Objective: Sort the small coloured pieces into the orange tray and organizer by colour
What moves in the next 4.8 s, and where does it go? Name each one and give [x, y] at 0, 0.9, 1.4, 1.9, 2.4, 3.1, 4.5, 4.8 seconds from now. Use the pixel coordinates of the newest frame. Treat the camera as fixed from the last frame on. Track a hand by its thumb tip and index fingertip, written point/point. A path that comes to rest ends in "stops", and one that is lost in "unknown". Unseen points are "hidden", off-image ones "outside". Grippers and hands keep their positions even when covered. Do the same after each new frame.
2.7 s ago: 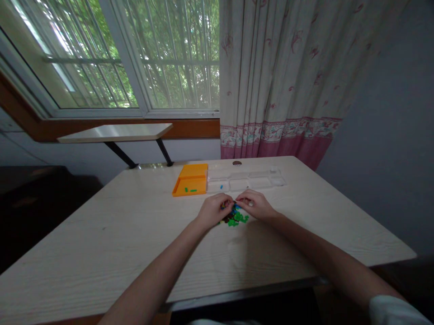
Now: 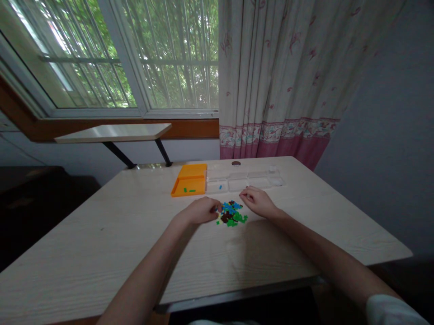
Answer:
small white piece: hidden hidden [226, 202] [230, 199] [230, 200] [246, 188] [261, 179] hidden
left hand: [216, 215]/[221, 213] [219, 214]/[220, 214] [225, 205]/[225, 206] [235, 204]/[231, 194] [234, 205]/[230, 195] [216, 210]/[214, 214] [218, 211]/[218, 214] [230, 200]/[228, 202]
right hand: [243, 197]/[241, 198] [239, 209]/[236, 210] [238, 208]/[235, 209] [236, 206]/[233, 204] [235, 207]/[233, 206] [250, 190]/[246, 189] [263, 181]/[261, 180] [250, 190]/[246, 188]

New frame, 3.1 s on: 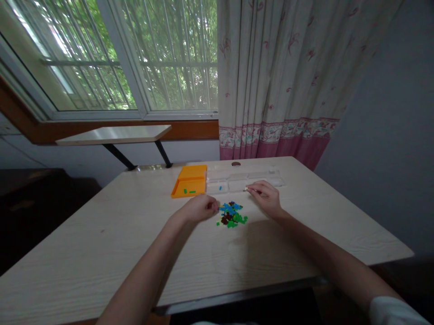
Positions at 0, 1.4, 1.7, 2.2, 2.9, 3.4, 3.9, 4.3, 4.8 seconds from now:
small white piece: [245, 189] [261, 180] hidden hidden hidden hidden hidden hidden hidden
small white piece: hidden hidden [229, 200] [234, 203] [235, 204] [233, 203] [256, 181] stops
left hand: [216, 211]/[214, 215] [218, 212]/[218, 214] [230, 201]/[228, 203] [235, 203]/[235, 207] [235, 206]/[235, 207] [235, 205]/[235, 207] [214, 213]/[216, 217] [215, 218]/[220, 221] [216, 217]/[220, 220]
right hand: [249, 190]/[246, 189] [263, 181]/[261, 180] [250, 191]/[246, 189] [236, 206]/[235, 204] [237, 206]/[235, 205] [237, 205]/[235, 204] [257, 182]/[256, 182] [254, 185]/[252, 185] [256, 183]/[255, 182]

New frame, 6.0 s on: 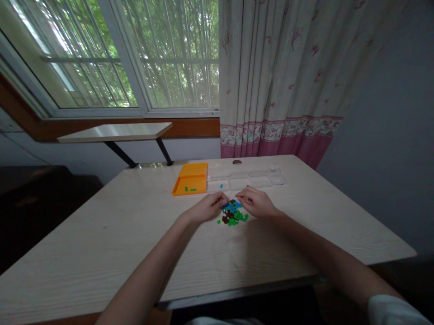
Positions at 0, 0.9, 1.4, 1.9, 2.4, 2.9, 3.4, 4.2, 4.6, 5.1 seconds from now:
small white piece: [228, 200] [233, 199] [234, 201] [235, 201] [251, 187] [253, 185] [272, 172] hidden hidden hidden
small yellow piece: hidden hidden hidden hidden hidden hidden hidden [220, 202] [222, 198] [232, 201]
left hand: [227, 202]/[227, 207] [234, 201]/[232, 203] [235, 203]/[234, 204] [236, 205]/[234, 206] [220, 199]/[220, 202] [219, 203]/[223, 205] [220, 203]/[221, 205] [219, 202]/[218, 205] [220, 198]/[220, 201] [231, 203]/[231, 204]
right hand: [240, 199]/[236, 198] [237, 203]/[234, 202] [238, 204]/[235, 203] [238, 204]/[236, 204] [253, 189]/[252, 188] [256, 187]/[254, 187] [274, 176]/[273, 173] [259, 187]/[257, 187] [242, 203]/[237, 203] [235, 205]/[233, 204]

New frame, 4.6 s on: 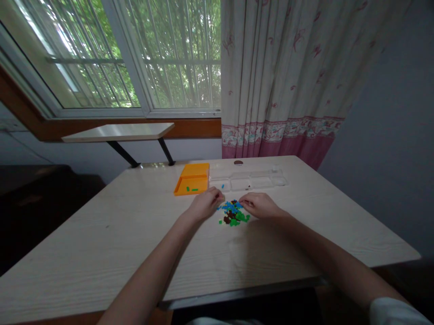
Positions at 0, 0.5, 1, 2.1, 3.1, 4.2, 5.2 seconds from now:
small yellow piece: [224, 199] [234, 202] [236, 202] [260, 179] hidden hidden hidden
small blue piece: hidden hidden hidden hidden [221, 207] [235, 199] [222, 184]
left hand: [222, 198]/[222, 201] [232, 203]/[232, 204] [234, 204]/[234, 205] [217, 204]/[213, 207] [218, 209]/[216, 210] [236, 199]/[234, 202] [222, 188]/[221, 185]
right hand: [243, 204]/[239, 203] [237, 206]/[235, 204] [237, 206]/[235, 205] [263, 180]/[261, 179] [249, 198]/[246, 199] [240, 201]/[238, 200] [248, 208]/[246, 209]

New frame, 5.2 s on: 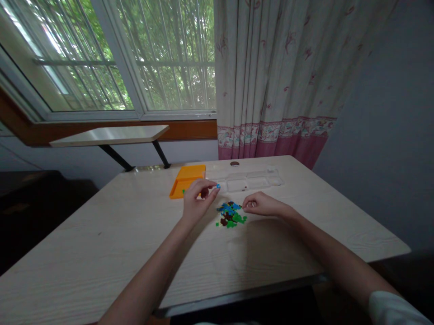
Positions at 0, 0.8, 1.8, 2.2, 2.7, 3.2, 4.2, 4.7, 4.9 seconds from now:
small green piece: hidden hidden hidden [237, 208] [231, 199] [214, 184] [215, 184] [181, 185] [192, 186]
left hand: [218, 190]/[217, 187] [214, 190]/[214, 189] [234, 209]/[236, 206] [235, 209]/[236, 207] [227, 200]/[228, 198] [213, 188]/[211, 185] [213, 188]/[212, 185] [182, 183]/[181, 183] [187, 183]/[187, 184]
right hand: [245, 210]/[244, 210] [243, 225]/[242, 220] [239, 206]/[240, 209] [237, 207]/[238, 210] [240, 210]/[240, 211] [244, 217]/[241, 214] [243, 208]/[239, 207] [243, 206]/[242, 207] [243, 204]/[244, 206]

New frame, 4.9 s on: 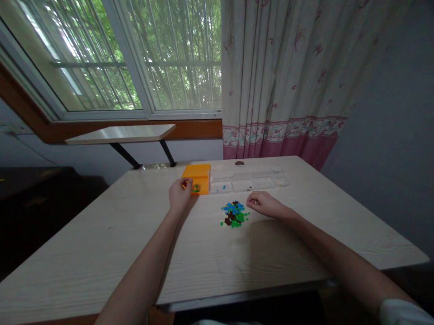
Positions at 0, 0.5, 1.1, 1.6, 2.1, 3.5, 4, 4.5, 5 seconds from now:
small brown piece: hidden hidden [237, 202] [237, 201] [250, 188] [251, 182] [251, 187] stops
small yellow piece: hidden hidden hidden hidden hidden hidden hidden [227, 203] [237, 200]
left hand: [192, 181]/[192, 182] [240, 208]/[237, 204] [234, 205]/[236, 205] [233, 200]/[232, 201] [223, 193]/[221, 199] [226, 198]/[225, 201] [220, 208]/[224, 207] [222, 207]/[224, 211] [237, 200]/[237, 204]
right hand: [248, 203]/[248, 206] [242, 196]/[244, 201] [239, 202]/[238, 203] [242, 202]/[240, 201] [254, 189]/[251, 188] [253, 184]/[251, 183] [248, 200]/[243, 201] [246, 205]/[241, 204] [242, 203]/[238, 200]

